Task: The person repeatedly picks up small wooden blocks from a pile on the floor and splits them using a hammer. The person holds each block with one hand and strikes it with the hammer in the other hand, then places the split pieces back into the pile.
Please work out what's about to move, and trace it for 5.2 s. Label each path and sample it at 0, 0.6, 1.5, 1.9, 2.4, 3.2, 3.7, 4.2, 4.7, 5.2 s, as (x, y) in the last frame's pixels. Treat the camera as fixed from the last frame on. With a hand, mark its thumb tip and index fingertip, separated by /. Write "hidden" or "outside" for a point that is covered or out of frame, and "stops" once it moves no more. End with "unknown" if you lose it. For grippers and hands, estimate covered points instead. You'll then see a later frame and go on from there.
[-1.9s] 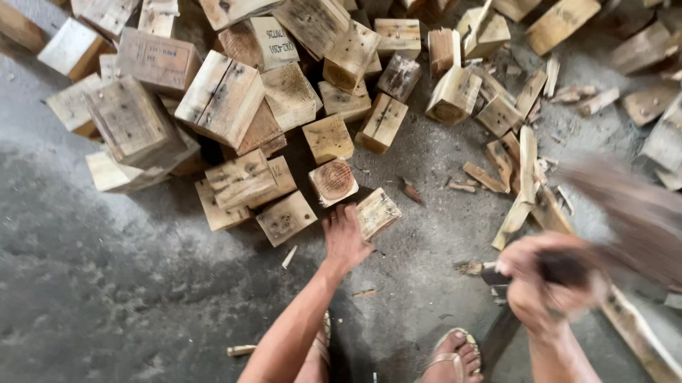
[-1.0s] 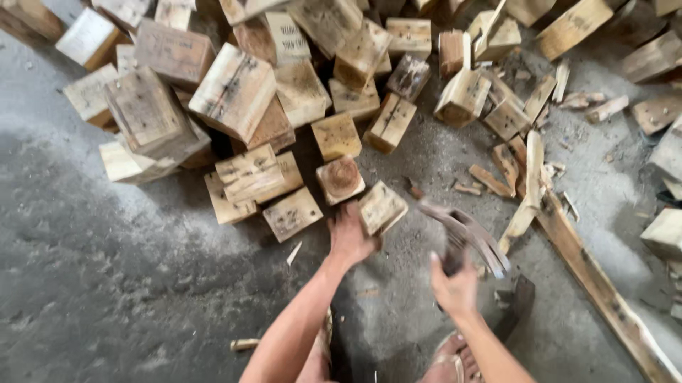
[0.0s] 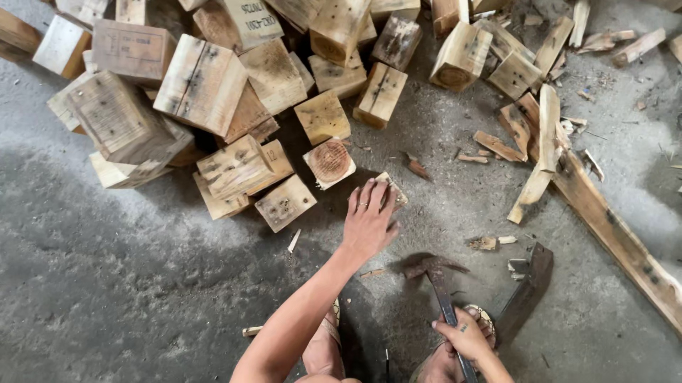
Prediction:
claw hammer: (440, 289) (438, 280) (425, 282) (425, 281) (424, 280) (429, 288) (438, 296) (452, 270) (535, 265) (543, 278)
wooden block with reddish streak: (388, 193) (389, 193) (309, 116) stops
pale wooden block: (460, 55) (460, 55) (460, 55) (467, 47) (452, 106) (472, 230) (450, 251) (423, 161) (416, 176) (418, 177)
left hand: (392, 222)/(388, 190) (390, 224)/(402, 205) (444, 140)/(428, 99) (535, 54)/(505, 12) (454, 70)/(479, 89) (465, 232)/(476, 182) (439, 266)/(456, 213) (422, 189)/(408, 140) (404, 203)/(397, 159) (404, 202)/(401, 159)
right hand: (434, 320)/(440, 319) (429, 306)/(437, 309) (454, 281)/(463, 288) (535, 229)/(548, 236) (460, 278)/(477, 281) (434, 309)/(447, 295) (435, 306)/(445, 295) (456, 289)/(460, 281) (473, 223)/(491, 220) (482, 232)/(492, 230)

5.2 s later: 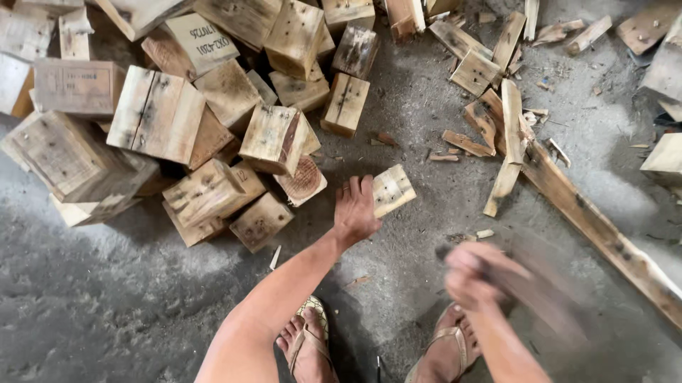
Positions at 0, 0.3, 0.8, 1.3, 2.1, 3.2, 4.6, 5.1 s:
claw hammer: (517, 282) (441, 234) (396, 259) stops
pale wooden block: (390, 190) (385, 187) (380, 175) (281, 95) (263, 66) stops
dark flat metal blade: (507, 282) (507, 282) (512, 279) (539, 274) (530, 256) hidden hidden hidden
broken pale wood strip: (513, 121) (513, 121) (513, 121) (513, 121) (513, 121) (548, 103) hidden hidden
left hand: (377, 219)/(370, 177) (372, 214)/(367, 174) (371, 208)/(359, 163) (280, 156)/(206, 85) (225, 136)/(218, 123) (282, 131)/(247, 99) unknown
right hand: (453, 249)/(463, 246) (425, 256)/(437, 260) (484, 296)/(520, 294) (509, 280)/(526, 281) (439, 231)/(444, 219) (530, 101)/(546, 84) outside outside

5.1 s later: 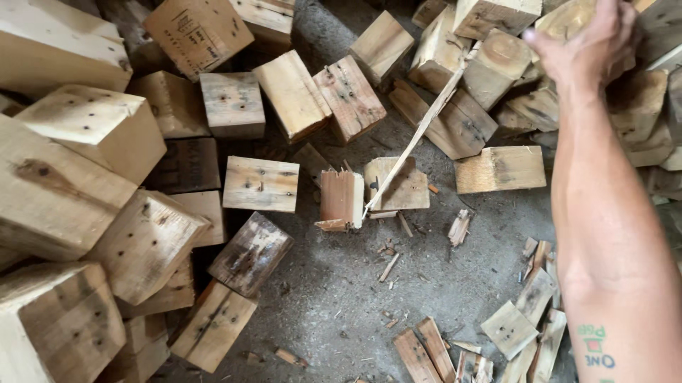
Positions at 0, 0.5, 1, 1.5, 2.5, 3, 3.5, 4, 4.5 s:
brown wooden block with nails: (499, 66) (501, 76) (443, 278) outside outside (296, 380) (291, 372) (276, 365) (314, 351)
long thin pale wood slat: (420, 130) (429, 126) (348, 311) outside outside outside (269, 377) (256, 370) (259, 351)
right hand: (530, 31)/outside (477, 93)/(531, 48) (428, 306)/(491, 280) outside/(404, 357) outside outside outside outside outside

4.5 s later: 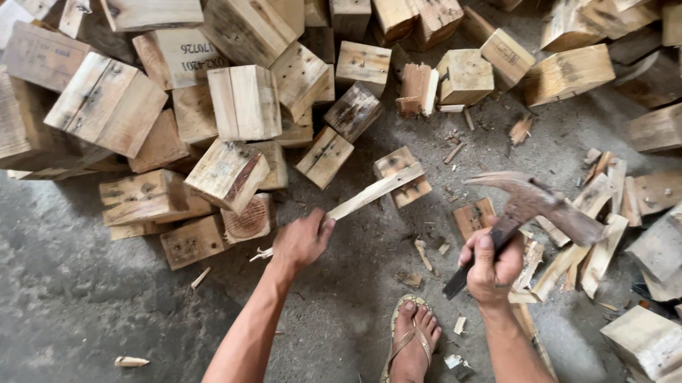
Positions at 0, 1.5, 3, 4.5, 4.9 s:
claw hammer: (511, 218) (459, 188) (518, 212) (462, 207) (562, 218)
brown wooden block with nails: (403, 177) (403, 175) (398, 176) (412, 185) (414, 186)
long thin pale wood slat: (352, 204) (361, 208) (362, 210) (390, 211) (394, 209)
left hand: (332, 219)/(322, 224) (341, 226)/(333, 224) (339, 226)/(340, 224) (374, 219)/(365, 222) (376, 221)/(365, 225)
right hand: (484, 238)/(488, 221) (444, 201)/(448, 206) (447, 207)/(451, 197) (444, 215)/(457, 215) (464, 221)/(471, 222)

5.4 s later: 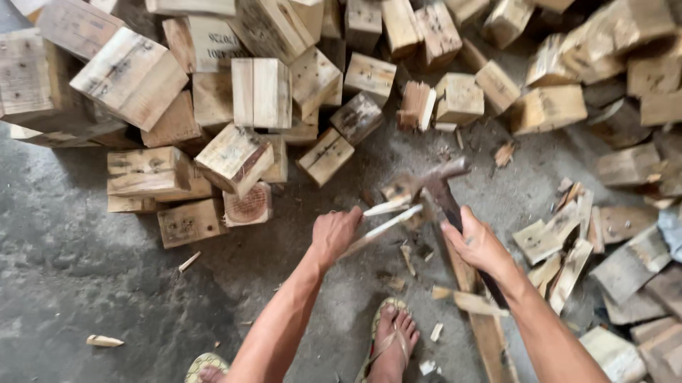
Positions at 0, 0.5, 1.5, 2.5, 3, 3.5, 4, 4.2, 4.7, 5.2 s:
claw hammer: (448, 202) (495, 224) (436, 233) (562, 270) (441, 240) (488, 256) (429, 248) (461, 247) (407, 251) (414, 269)
brown wooden block with nails: (403, 196) (401, 198) (398, 200) (395, 208) (388, 219) (381, 197) (379, 193) (375, 197) (373, 210) (377, 215)
long thin pale wood slat: (378, 221) (385, 214) (392, 215) (387, 220) (379, 227) (373, 214) (380, 208) (378, 207) (373, 217) (377, 221)
left hand: (362, 216)/(357, 217) (367, 224)/(358, 233) (385, 231)/(381, 247) (380, 235)/(377, 256) (374, 242)/(370, 262) (369, 230)/(370, 248) (384, 220)/(388, 235) (380, 219)/(381, 235) (371, 228)/(373, 249) (376, 233)/(378, 253)
right hand: (446, 224)/(457, 218) (468, 241)/(469, 241) (424, 245)/(435, 242) (484, 248)/(482, 251) (428, 252)/(437, 254) (466, 259)/(468, 250) (426, 253)/(428, 250) (446, 261)/(450, 256) (397, 259)/(404, 251) (403, 280)/(408, 276)

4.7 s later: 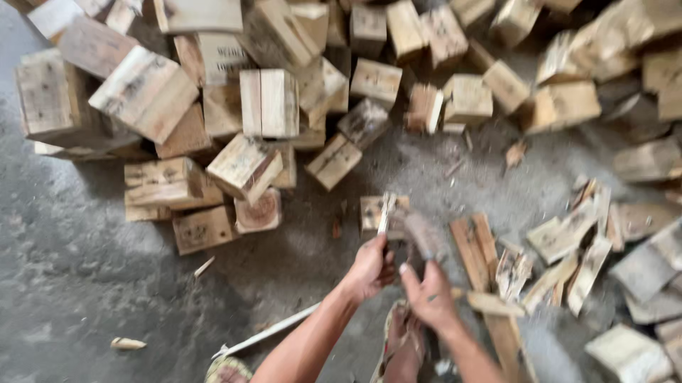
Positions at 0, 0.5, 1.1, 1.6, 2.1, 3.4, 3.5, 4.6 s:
claw hammer: (419, 255) (426, 272) (432, 265) (447, 282) (445, 266) (456, 271) (455, 268) (436, 202)
brown wooden block with nails: (384, 215) (388, 219) (390, 208) (390, 208) (380, 207) (378, 213) (373, 216) (360, 203)
long thin pale wood slat: (385, 221) (389, 224) (427, 204) (343, 286) stops
left hand: (383, 231)/(385, 253) (388, 236)/(390, 257) (413, 228)/(415, 247) (349, 255)/(363, 216) (374, 239)/(390, 212) (375, 246)/(351, 204) (372, 246)/(347, 206) (364, 234)/(337, 196)
right hand: (409, 263)/(416, 255) (416, 283)/(421, 279) (422, 277)/(430, 271) (431, 290)/(437, 287) (427, 279)/(434, 275) (437, 278)/(440, 271) (437, 276)/(440, 269) (420, 214)/(423, 215)

